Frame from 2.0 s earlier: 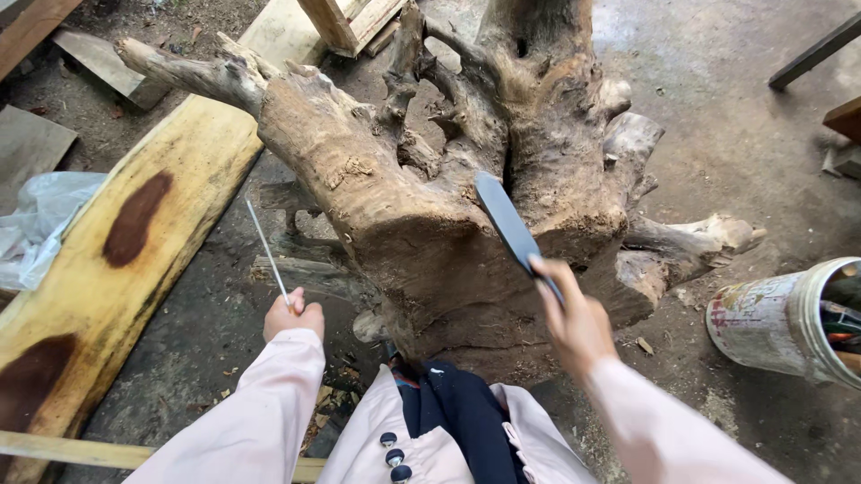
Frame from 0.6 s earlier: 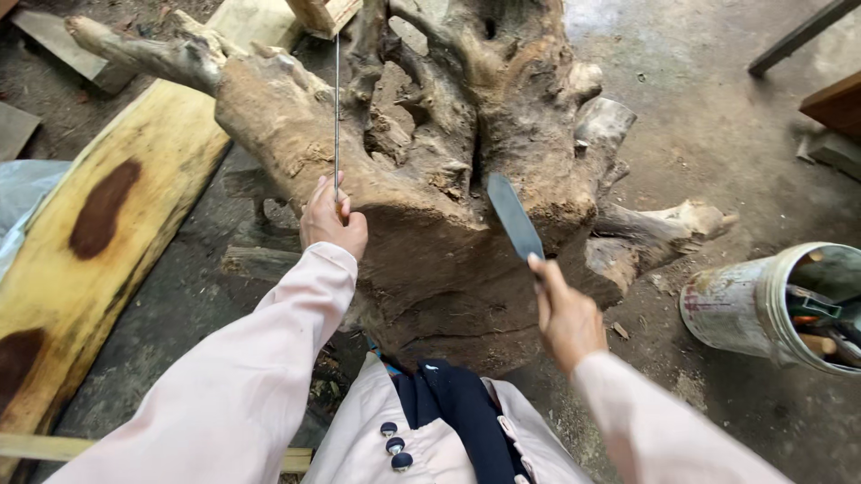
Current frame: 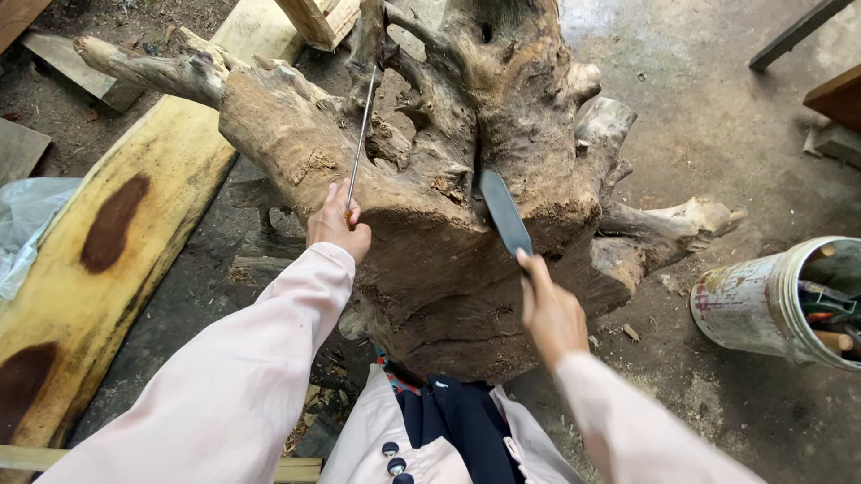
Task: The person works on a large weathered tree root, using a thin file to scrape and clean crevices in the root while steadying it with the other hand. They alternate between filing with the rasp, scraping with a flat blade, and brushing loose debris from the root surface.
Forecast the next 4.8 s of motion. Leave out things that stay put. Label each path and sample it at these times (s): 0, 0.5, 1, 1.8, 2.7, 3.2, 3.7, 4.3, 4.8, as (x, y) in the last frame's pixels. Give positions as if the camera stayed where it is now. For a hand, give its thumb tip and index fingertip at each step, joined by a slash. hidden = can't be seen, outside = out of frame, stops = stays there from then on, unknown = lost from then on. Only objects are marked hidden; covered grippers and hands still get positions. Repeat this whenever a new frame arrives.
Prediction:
dark-handled wire brush: (509, 222) (505, 204) (497, 195) (514, 203) (455, 101) (457, 77) (484, 173) (498, 203) (491, 236)
left hand: (353, 226)/(351, 191) (351, 227)/(354, 200) (350, 223)/(353, 196) (345, 228)/(342, 225) (339, 225)/(336, 221) stops
right hand: (522, 279)/(521, 253) (522, 266)/(518, 245) (517, 251)/(514, 232) (542, 268)/(533, 238) (486, 162)/(477, 137) (479, 125)/(476, 101) (511, 224)/(509, 195) (522, 258)/(524, 238) (517, 287)/(515, 264)

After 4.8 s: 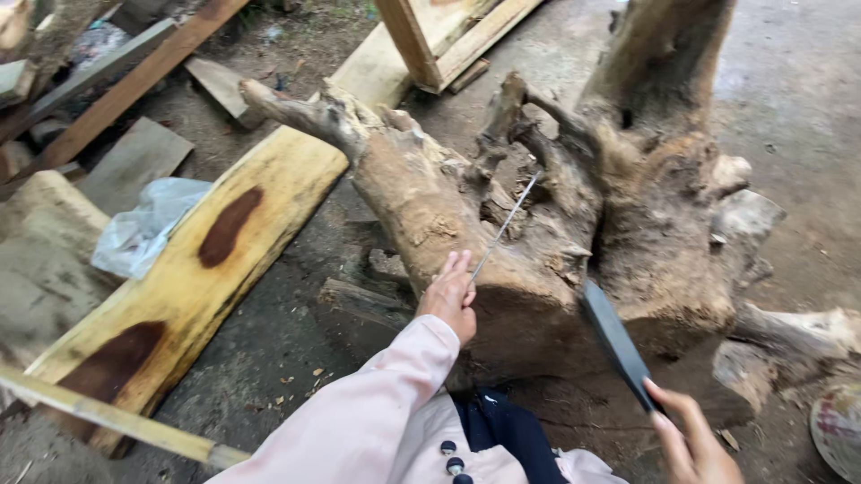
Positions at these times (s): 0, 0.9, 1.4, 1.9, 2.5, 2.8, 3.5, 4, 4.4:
dark-handled wire brush: (619, 343) (619, 227) (651, 247) (637, 337) (587, 243) (540, 144) (562, 129) (519, 252) (526, 257)
thin metal file with orange handle: (500, 233) (502, 235) (504, 237) (503, 238) (467, 219) (462, 204) (463, 203) (497, 225) (543, 253)
left hand: (460, 306)/(461, 301) (463, 307)/(464, 303) (462, 307)/(464, 304) (462, 307)/(463, 303) (454, 288)/(451, 287) (459, 274)/(446, 278) (456, 269)/(444, 275) (515, 257)/(539, 260) (522, 274)/(531, 278)
right hand: (646, 410)/(645, 380) (636, 288)/(639, 265) (676, 323)/(663, 295) (666, 404)/(663, 369) (636, 282)/(624, 253) (580, 134)/(566, 127) (603, 118)/(609, 127) (523, 291)/(506, 303) (543, 304)/(518, 308)

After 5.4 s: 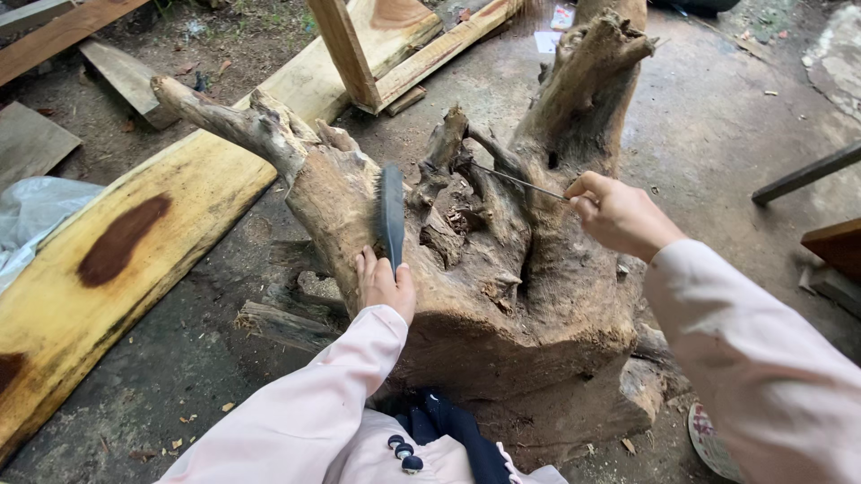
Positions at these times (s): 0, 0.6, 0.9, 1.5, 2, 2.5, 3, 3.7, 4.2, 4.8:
dark-handled wire brush: (393, 226) (398, 232) (400, 230) (402, 233) (403, 245) (402, 248) (404, 246) stops
thin metal file with orange handle: (534, 187) (537, 171) (531, 159) (508, 174) (495, 195) (512, 225) (492, 224) (499, 202) (504, 178) (468, 200)
left hand: (401, 261)/(393, 271) (405, 267)/(396, 273) (407, 266)/(396, 271) (409, 272)/(396, 274) (409, 276)/(397, 279) (409, 279)/(396, 280) (406, 280)/(395, 283) (405, 282)/(395, 286) (406, 282)/(396, 286) (396, 281)/(388, 286)
right hand: (577, 199)/(572, 204) (575, 170)/(568, 182) (564, 151)/(564, 160) (549, 174)/(540, 178) (533, 205)/(521, 209) (549, 246)/(537, 241) (515, 247)/(507, 241) (536, 227)/(527, 222) (538, 177)/(520, 181) (487, 214)/(476, 226)

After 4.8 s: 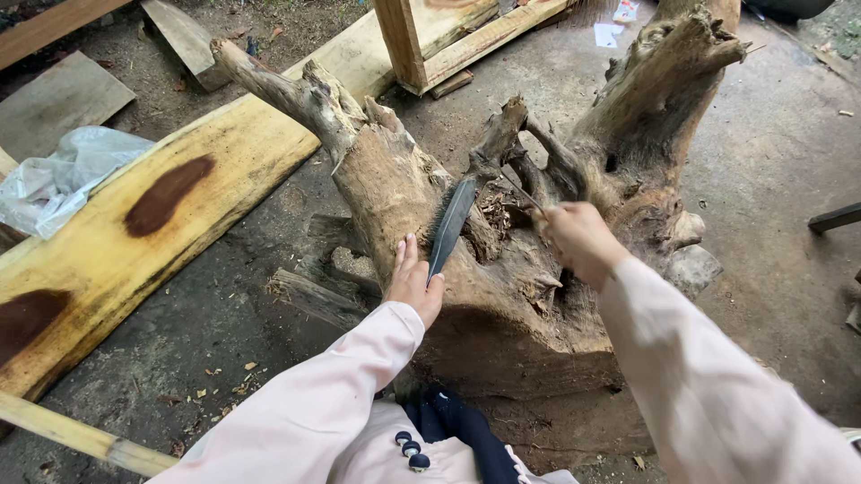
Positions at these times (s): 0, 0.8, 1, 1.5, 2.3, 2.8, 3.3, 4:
dark-handled wire brush: (449, 230) (451, 230) (445, 227) (431, 213) (422, 215) (424, 218) stops
thin metal file with orange handle: (526, 196) (516, 211) (506, 213) (493, 216) (499, 210) (508, 197) (508, 209) (510, 198)
left hand: (441, 270)/(431, 274) (437, 276)/(428, 279) (433, 273)/(426, 270) (420, 261)/(412, 248) (408, 255)/(401, 253) stops
right hand: (545, 214)/(531, 224) (529, 253)/(526, 241) (513, 251)/(516, 239) (492, 258)/(497, 248) (505, 234)/(502, 222) (518, 217)/(512, 211) (520, 240)/(513, 231) (517, 234)/(515, 227)

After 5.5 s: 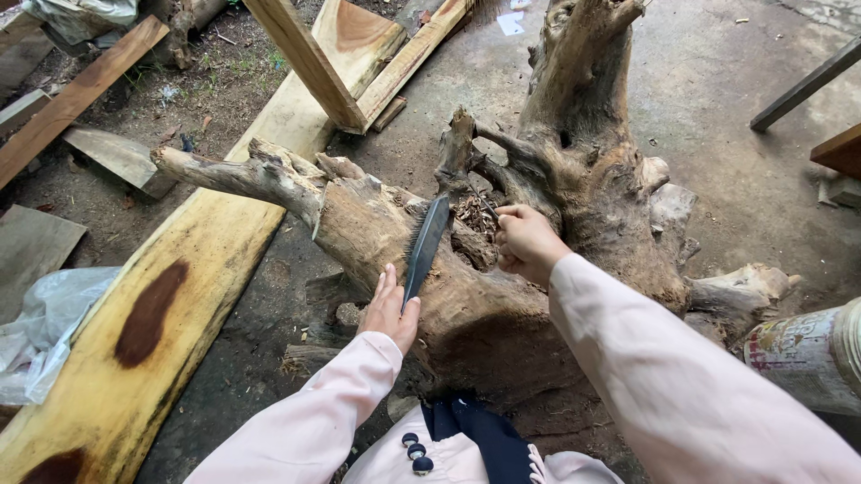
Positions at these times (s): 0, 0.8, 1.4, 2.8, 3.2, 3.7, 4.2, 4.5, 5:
thin metal file with orange handle: (492, 214) (499, 202) (494, 214) (505, 212) (499, 206) (505, 193) (516, 204) (497, 184) (499, 166)
right hand: (500, 217)/(491, 211) (521, 242)/(513, 239) (516, 246)/(509, 238) (527, 249)/(519, 244) (514, 252)/(508, 242) (532, 226)/(520, 224) (547, 239)/(538, 238) (521, 222)/(516, 216) (521, 206)/(513, 202)

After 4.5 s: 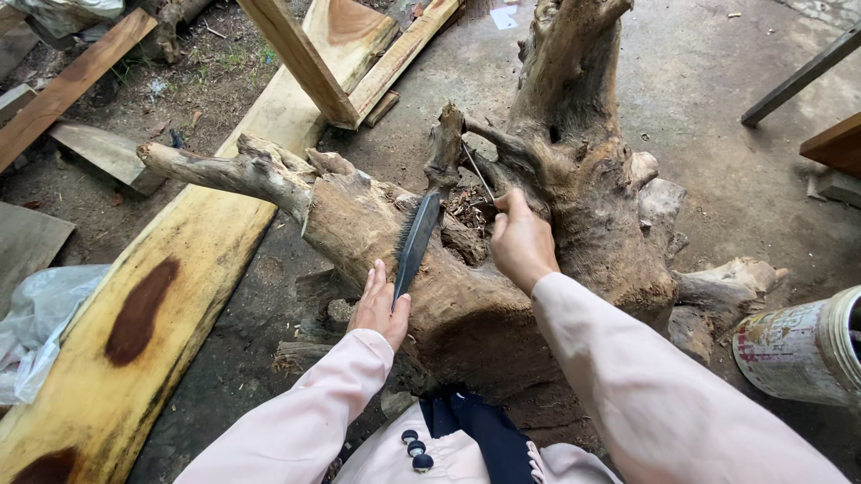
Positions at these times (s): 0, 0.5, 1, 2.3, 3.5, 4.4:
dark-handled wire brush: (416, 246) (415, 245) (415, 246) (415, 248) (506, 221) (511, 260)
thin metal file with orange handle: (483, 180) (485, 161) (482, 195) (486, 225) (385, 221) (384, 224)
left hand: (405, 297)/(395, 297) (404, 297)/(396, 297) (405, 297)/(395, 297) (405, 296)/(398, 297) (413, 269)/(425, 259) (392, 273)/(406, 285)
right hand: (507, 218)/(502, 211) (506, 202)/(499, 198) (506, 236)/(504, 229) (505, 258)/(494, 255) (508, 274)/(491, 277) (553, 302)/(551, 334)

